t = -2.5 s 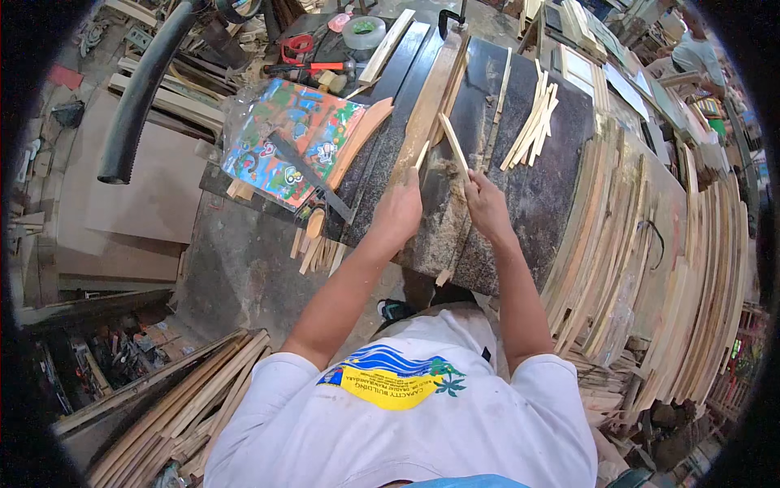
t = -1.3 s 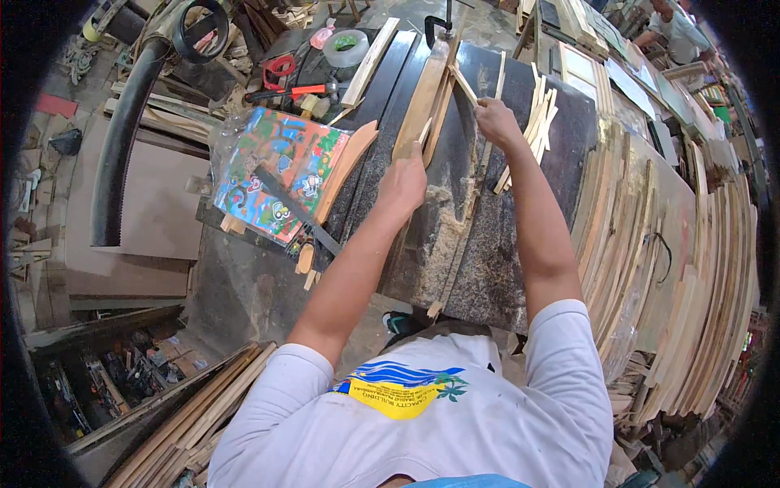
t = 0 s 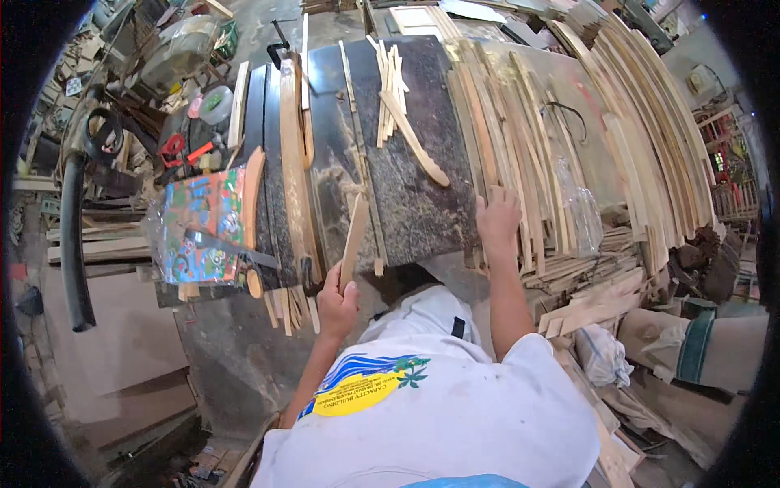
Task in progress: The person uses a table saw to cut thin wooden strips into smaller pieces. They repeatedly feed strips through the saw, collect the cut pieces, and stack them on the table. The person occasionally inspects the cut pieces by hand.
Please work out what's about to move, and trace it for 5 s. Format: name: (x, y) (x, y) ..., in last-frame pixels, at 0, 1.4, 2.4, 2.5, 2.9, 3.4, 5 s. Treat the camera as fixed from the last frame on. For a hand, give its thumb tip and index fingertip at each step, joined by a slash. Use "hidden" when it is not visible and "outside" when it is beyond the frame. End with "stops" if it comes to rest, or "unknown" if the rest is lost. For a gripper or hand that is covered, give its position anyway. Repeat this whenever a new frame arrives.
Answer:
straight wooden push stick: (353, 244) (408, 220) stops
long wooden strip: (484, 152) (455, 149) (448, 171) (446, 171) (431, 155) (431, 154) (345, 238)
left hand: (352, 285)/(346, 263) (438, 63)/(417, 59) (459, 252)/(441, 213) (456, 249)/(443, 215) (422, 200)/(434, 184) (422, 191)/(434, 177) (347, 348)/(347, 324)
right hand: (484, 197)/(496, 193) (462, 238)/(459, 223) (465, 206)/(445, 208) (460, 204)/(446, 201) (447, 186)/(439, 167) (447, 181)/(439, 163) (335, 197)/(333, 195)

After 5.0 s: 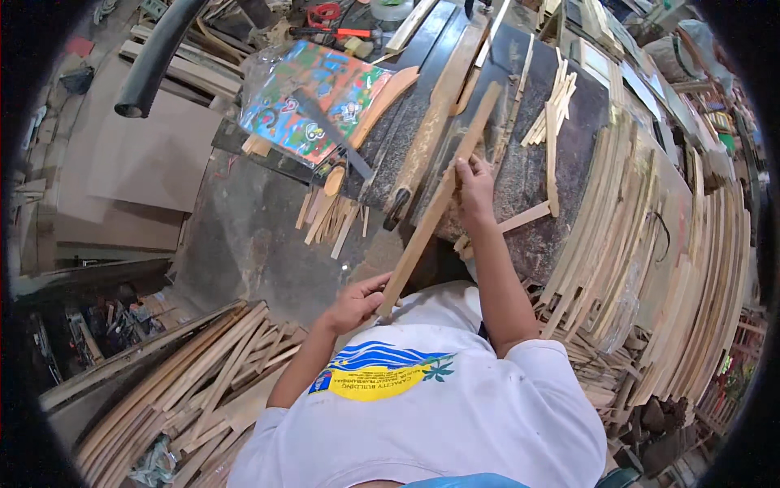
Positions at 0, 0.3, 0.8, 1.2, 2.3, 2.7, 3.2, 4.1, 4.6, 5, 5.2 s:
straight wooden push stick: (514, 222) (514, 222) (514, 222) (514, 222) (514, 222) (514, 222) (514, 222) (518, 220) (449, 269) (398, 261) (402, 217)
long wooden strip: (441, 198) (424, 191) (422, 190) (424, 195) (434, 165) (442, 141) (454, 115) (458, 106) stops
left hand: (386, 296)/(396, 273) (377, 293)/(387, 278) (370, 290)/(389, 287) (374, 281)/(394, 287) (381, 288)/(389, 269) (394, 256)/(400, 241) (405, 230)/(410, 217) (454, 235)/(455, 219) (432, 273)/(426, 268) (371, 298)/(370, 287) (383, 267)/(384, 234)
right hand: (462, 158)/(458, 155) (435, 168)/(442, 158) (437, 165)/(435, 158) (437, 164)/(444, 158) (440, 152)/(444, 151) (451, 127)/(454, 128) (449, 132)/(452, 135) stops

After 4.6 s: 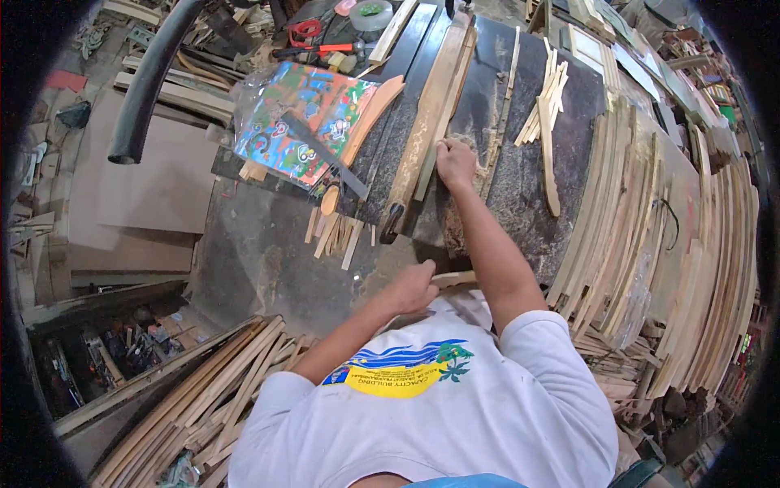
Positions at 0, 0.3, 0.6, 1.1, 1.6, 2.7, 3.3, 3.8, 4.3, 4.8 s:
straight wooden push stick: (448, 279) (397, 275) (396, 232) (406, 216) (419, 181) (422, 165) (436, 121) (444, 92) (447, 39) (433, 54)
curved wooden push stick: (547, 155) (547, 155) (547, 155) (547, 155) (547, 155) (477, 125) (483, 87) (485, 65) (486, 53) (500, 85)
long wooden strip: (445, 112) (444, 114) (444, 112) (446, 104) (452, 84) (456, 72) (464, 51) (472, 25) (477, 11) (485, 40)
left hand: (435, 283)/(429, 278) (376, 312)/(375, 301) (384, 281)/(382, 249) (394, 271)/(392, 237) (405, 231)/(404, 199) (409, 213)/(407, 181) (425, 160)/(423, 137) (434, 127)/(430, 107) (440, 76)/(435, 55) (418, 99)/(411, 74)
right hand: (438, 144)/(440, 142) (442, 142)/(443, 140) (441, 142)/(442, 142) (438, 152)/(439, 151) (447, 124)/(449, 123) (494, 161)/(493, 151) (498, 112)/(497, 108) (496, 85)/(496, 79) (498, 76)/(499, 74) (518, 126)/(520, 119)

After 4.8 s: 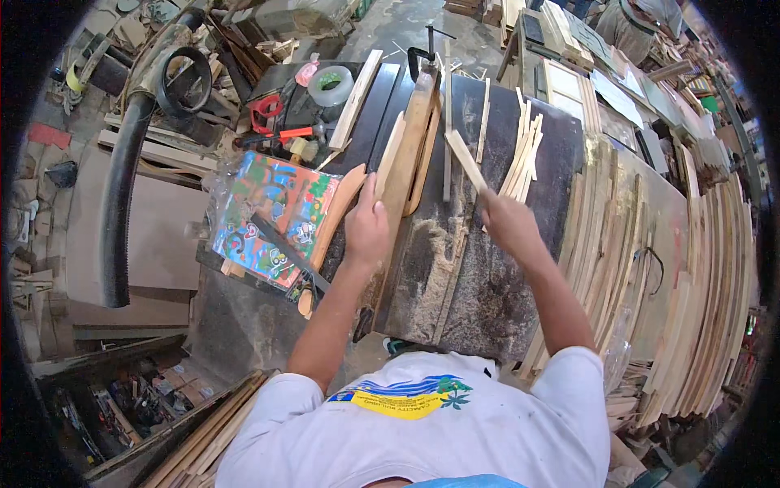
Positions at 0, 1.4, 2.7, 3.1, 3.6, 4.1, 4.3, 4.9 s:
straight wooden push stick: (388, 156) (362, 347) (360, 316) (365, 303) (364, 295) (368, 344) (371, 339) (376, 320)
curved wooden push stick: (468, 165) (520, 253) stops
long wooden strip: (447, 122) (413, 301) (396, 247) (398, 238) (395, 237) (396, 246) (397, 238) (394, 238)
left hand: (378, 203)/(370, 173) (379, 387)/(373, 383) (377, 356)/(348, 340) (378, 340)/(349, 322) (378, 329)/(352, 313) (359, 387)/(354, 362) (363, 383)/(360, 355) (369, 367)/(365, 334)
right hand: (487, 212)/(489, 202) (428, 272)/(421, 263) (406, 225)/(409, 222) (400, 247)/(405, 244) (398, 253)/(402, 251) (402, 238)/(405, 236) (402, 237)/(404, 234) (428, 225)/(435, 216)

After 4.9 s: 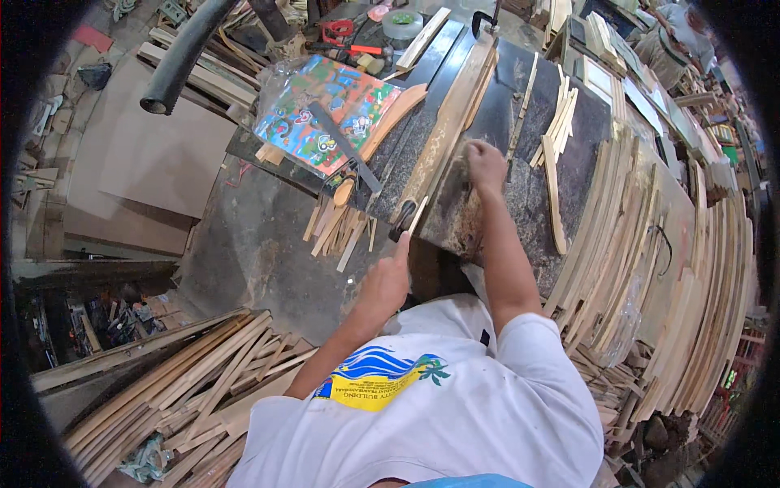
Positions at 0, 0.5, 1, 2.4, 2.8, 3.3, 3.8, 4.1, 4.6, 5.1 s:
straight wooden push stick: (414, 221) (416, 220) (420, 212) (448, 147) (450, 139) (457, 124) (466, 102) (468, 73) (506, 160) (487, 190)
curved wooden push stick: (552, 195) (506, 162) (482, 144) (487, 128) (500, 99) (503, 80) (509, 64) (512, 57) (550, 160) (550, 160)
long wooden strip: (457, 128) (455, 133) (462, 119) (484, 74) (484, 68) (490, 52) (499, 41) (501, 37) hidden hidden
left hand: (397, 273)/(399, 236) (398, 271)/(400, 234) (401, 259)/(404, 224) (434, 179)/(434, 154) (439, 168)/(438, 149) (446, 151)/(445, 129) (457, 122)/(454, 105) (466, 86)/(466, 70) (494, 173)/(498, 159) (471, 210)/(475, 203)
right hand: (473, 149)/(479, 145) (515, 197)/(519, 188) (494, 173)/(494, 166) (498, 158)/(499, 152) (511, 121)/(510, 118) (514, 101)/(512, 99) (511, 81)/(510, 81) (510, 75)/(511, 78) (570, 213)/(575, 214) (590, 236)/(585, 238)

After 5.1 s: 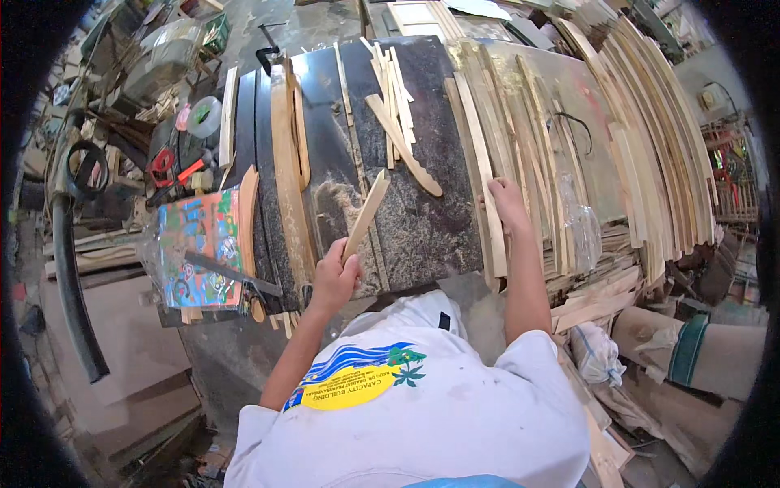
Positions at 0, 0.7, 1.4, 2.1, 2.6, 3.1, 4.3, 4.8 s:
straight wooden push stick: (364, 217) (407, 215) (403, 225) stops
long flat wooden strip: (483, 171) (464, 187) (419, 219) (331, 259) (324, 255) (319, 243) (304, 174) (301, 162)
left hand: (356, 257)/(356, 244) (410, 238)/(398, 218) (372, 312)/(389, 295) (348, 332)/(356, 320) (355, 357)/(342, 337) (348, 355)/(344, 338) (328, 293)/(328, 275) (323, 266)/(321, 251)
right hand: (489, 181)/(487, 184) (459, 193)/(467, 186) (484, 94)/(474, 102) (324, 231)/(333, 208) (325, 238)/(326, 230) (320, 217)/(325, 212) (312, 176)/(316, 172) (315, 196)/(320, 194)

